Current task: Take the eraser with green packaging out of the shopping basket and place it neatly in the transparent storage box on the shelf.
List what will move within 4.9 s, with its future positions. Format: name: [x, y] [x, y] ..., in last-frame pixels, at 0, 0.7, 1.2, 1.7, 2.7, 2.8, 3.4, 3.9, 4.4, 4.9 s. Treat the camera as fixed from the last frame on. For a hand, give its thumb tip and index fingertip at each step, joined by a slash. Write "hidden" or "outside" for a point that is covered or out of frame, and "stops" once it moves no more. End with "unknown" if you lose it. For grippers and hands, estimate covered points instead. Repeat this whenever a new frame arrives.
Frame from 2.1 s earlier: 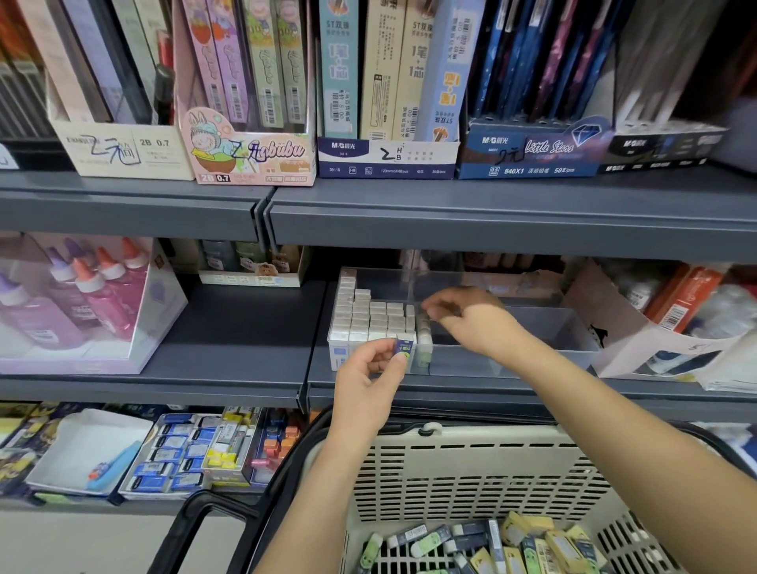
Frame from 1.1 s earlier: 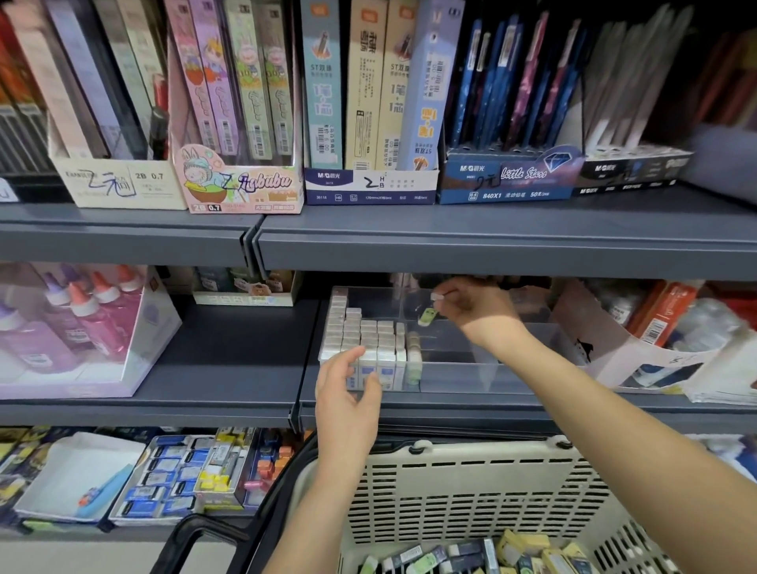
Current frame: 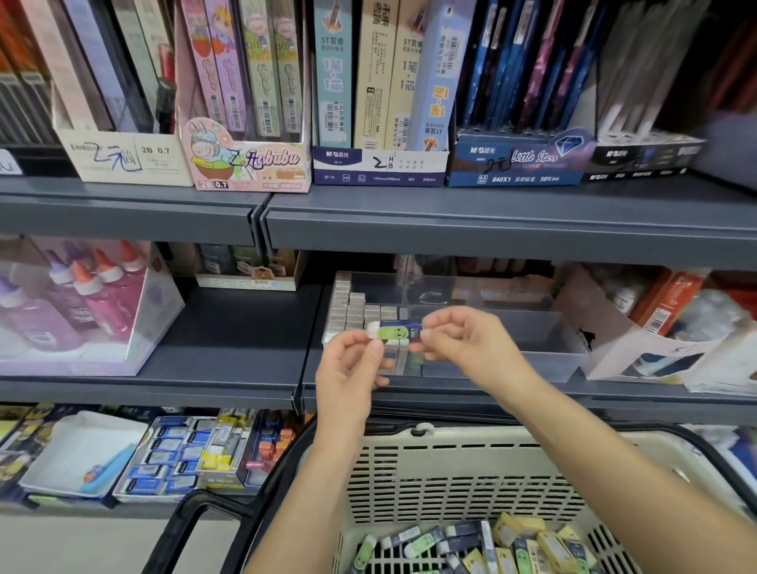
green and navy eraser: [394, 331] [422, 293] [421, 299] [416, 315] stops
green and navy eraser: hidden hidden hidden hidden hidden hidden hidden [379, 559] [339, 548] [368, 555]
left hand: [378, 341]/[373, 333] [374, 349]/[367, 331] [378, 358]/[378, 336] [380, 358]/[380, 338] outside/[386, 562] outside/[380, 554] [382, 552]/[370, 531] [395, 538]/[389, 526] [353, 519]/[360, 506] [385, 532]/[386, 529]
right hand: [418, 336]/[419, 331] [434, 282]/[428, 281] [427, 291]/[426, 290] [426, 307]/[425, 302] outside/[406, 549] outside/[398, 534] outside/[411, 546] outside/[392, 562] outside/[359, 570] [415, 566]/[428, 552]

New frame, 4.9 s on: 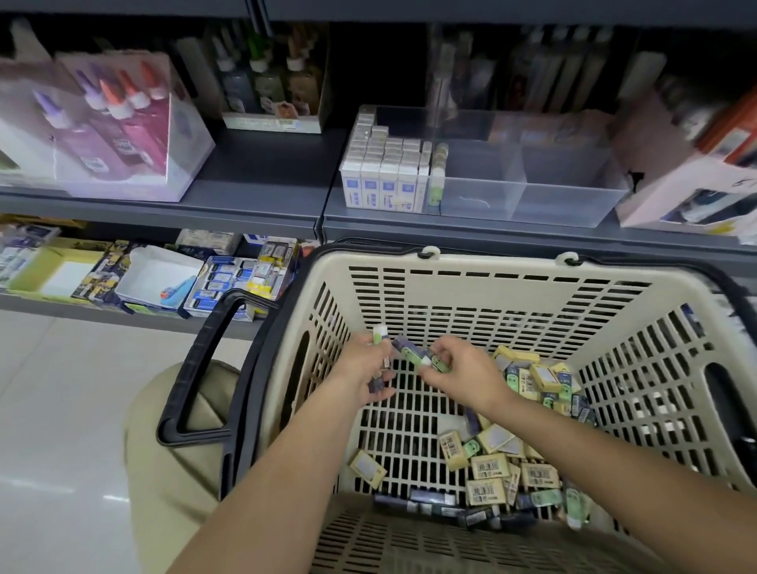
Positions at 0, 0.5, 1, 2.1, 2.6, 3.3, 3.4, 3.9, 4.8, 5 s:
green and navy eraser: [435, 362] [465, 343] [480, 272] [452, 155] [449, 179] stops
green and navy eraser: hidden hidden [448, 230] [419, 185] [417, 186] [416, 185] [417, 185] [415, 184] [452, 170] [452, 173]
green and navy eraser: hidden hidden [429, 216] [400, 174] stops
green and navy eraser: [378, 355] [406, 374] [412, 237] [392, 195] stops
left hand: [393, 340]/[396, 340] [454, 371]/[442, 356] [462, 244]/[447, 225] [431, 192]/[418, 179] [432, 192]/[417, 178] [429, 190]/[415, 177] [429, 191]/[415, 176] [429, 191]/[415, 176] [416, 182]/[414, 175] [418, 185]/[415, 172]
right hand: [418, 368]/[430, 361] [455, 351]/[450, 327] [482, 282]/[475, 265] [455, 158]/[455, 158] [450, 171]/[448, 176] [463, 178]/[450, 188] [461, 177]/[446, 187] [453, 147]/[444, 152] [451, 166]/[449, 166] [461, 161]/[451, 169]

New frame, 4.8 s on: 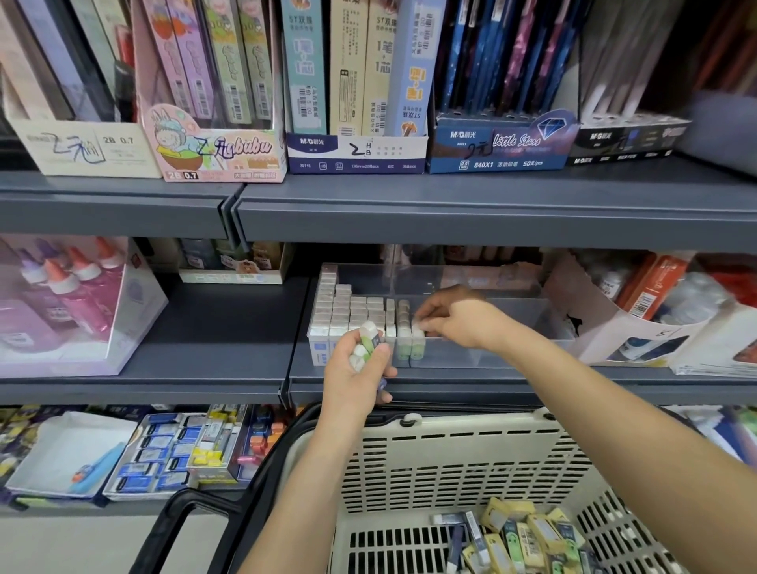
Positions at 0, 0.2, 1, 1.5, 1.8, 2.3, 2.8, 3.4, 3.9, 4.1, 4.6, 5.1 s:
green and navy eraser: [369, 336] [370, 336] [424, 287] [417, 318] [417, 320] [417, 320] [417, 320] hidden hidden hidden hidden hidden
green and navy eraser: hidden hidden hidden hidden [382, 347] [392, 344] [426, 295] [416, 312] [416, 312] [416, 312] [416, 312] hidden
green and navy eraser: [358, 357] [360, 356] [363, 356] [362, 356] [366, 361] [374, 366] [370, 365] [382, 344] [400, 338] [432, 284] [423, 289] [415, 305]
left hand: [386, 345]/[384, 339] [388, 348]/[385, 337] [383, 351]/[378, 343] [380, 354]/[376, 346] [393, 347]/[396, 342] [405, 356]/[414, 355] [374, 347]/[382, 341] [392, 351]/[392, 327] [396, 353]/[393, 329] [387, 351]/[384, 332] stops
right hand: [416, 323]/[414, 322] [424, 317]/[415, 323] [426, 281]/[430, 278] [414, 314]/[415, 313] [428, 307]/[417, 309] [393, 344]/[392, 338] [430, 284]/[429, 284] [428, 303]/[416, 304] [406, 317]/[406, 321] [438, 278]/[432, 278] [427, 277]/[423, 278] [427, 302]/[420, 306]

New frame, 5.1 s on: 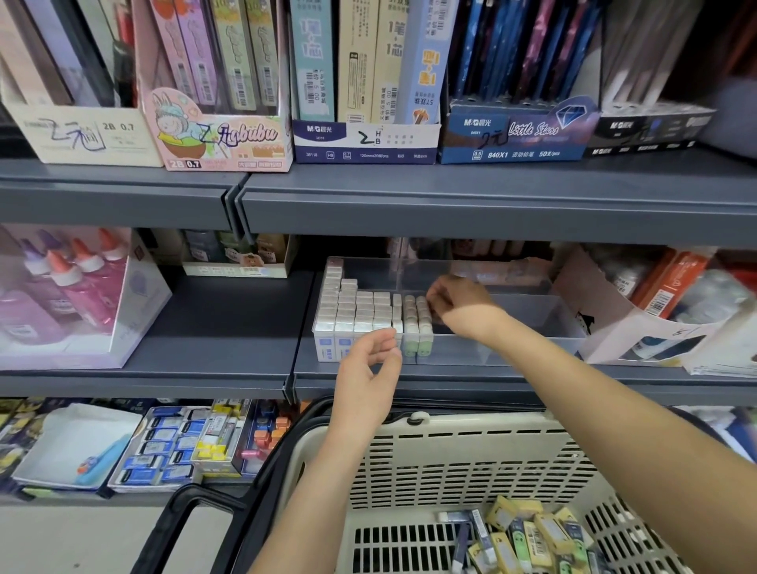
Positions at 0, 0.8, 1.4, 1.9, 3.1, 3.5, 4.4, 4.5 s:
green and navy eraser: hidden hidden [441, 563] [407, 565] [397, 564] outside stops
left hand: [396, 349]/[396, 329] [460, 517]/[467, 508] [448, 521]/[450, 537] [428, 559]/[422, 547] [432, 565]/[424, 527] outside/[439, 562] outside/[433, 552] outside/[431, 547]
right hand: [434, 297]/[428, 301] [506, 533]/[508, 532] [453, 562]/[447, 547] [448, 545]/[447, 532] outside/[459, 549] outside/[451, 564] outside outside

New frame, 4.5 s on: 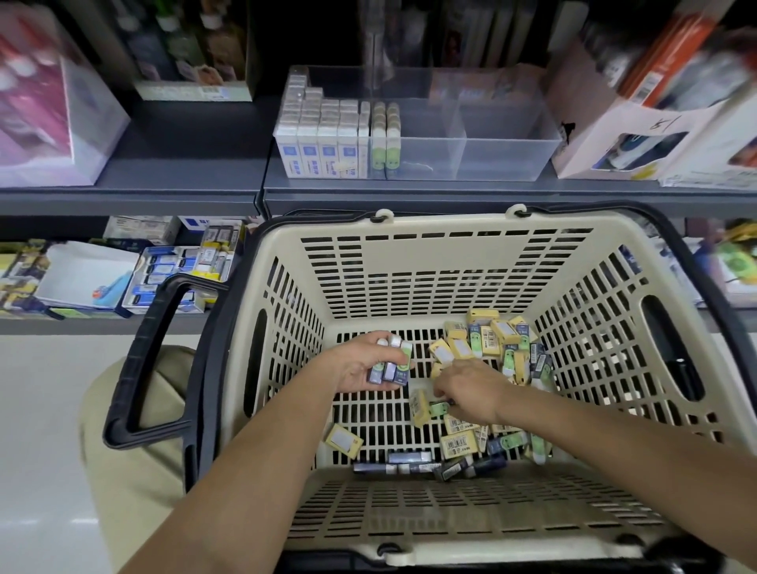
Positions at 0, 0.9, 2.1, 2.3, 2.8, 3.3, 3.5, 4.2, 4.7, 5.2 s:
green and navy eraser: [439, 407] [445, 245] [405, 141] stops
green and navy eraser: [403, 362] [418, 251] [385, 159] [390, 154] [413, 104] [408, 133] [406, 125] [406, 125] hidden hidden
green and navy eraser: [390, 360] [404, 245] [369, 152] [373, 153] [361, 144] [372, 158] [379, 158] [413, 97] [409, 124] [408, 121]
green and navy eraser: hidden hidden [362, 146] [366, 147] [352, 145] [360, 147] [363, 148] [371, 151] [370, 146] [378, 141]
green and navy eraser: [377, 362] [387, 248] [354, 164] [358, 164] [345, 159] [355, 162] [356, 165] [347, 156] [342, 154] [348, 157]
left hand: [410, 364]/[399, 341] [421, 247]/[423, 218] [393, 166]/[384, 142] [396, 165]/[385, 146] [384, 152]/[374, 146] [382, 164]/[378, 155] [390, 165]/[381, 152] [371, 141]/[371, 136] [374, 138]/[366, 127] [390, 154]/[379, 130]
right hand: [447, 401]/[437, 393] [439, 248]/[441, 233] [398, 129]/[387, 119] [385, 141]/[383, 138] [417, 98]/[419, 94] [420, 117]/[405, 125] [427, 100]/[412, 103] [419, 87]/[420, 85] [409, 116]/[407, 120] [379, 108]/[380, 125]

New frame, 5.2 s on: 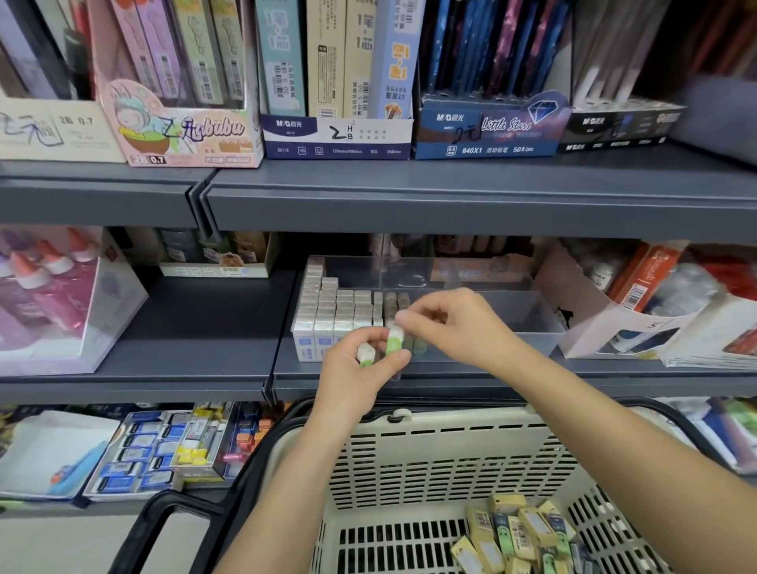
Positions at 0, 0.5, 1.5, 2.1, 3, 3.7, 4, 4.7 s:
green and navy eraser: [395, 341] [432, 288] [418, 305] stops
green and navy eraser: [365, 355] [369, 346] [393, 332] [399, 337] [398, 337] [402, 336] [415, 332] [432, 318]
left hand: [407, 352]/[397, 332] [373, 331]/[384, 329] [397, 342]/[397, 325] [399, 348]/[398, 331] [400, 347]/[399, 332] [404, 348]/[407, 333] [401, 346]/[405, 326] [353, 337]/[303, 308]
right hand: [397, 315]/[398, 327] [432, 276]/[432, 277] [426, 287]/[413, 290] [434, 305]/[421, 294] [426, 313]/[415, 312] [409, 321]/[400, 315] [416, 322]/[418, 320] [429, 303]/[429, 302]

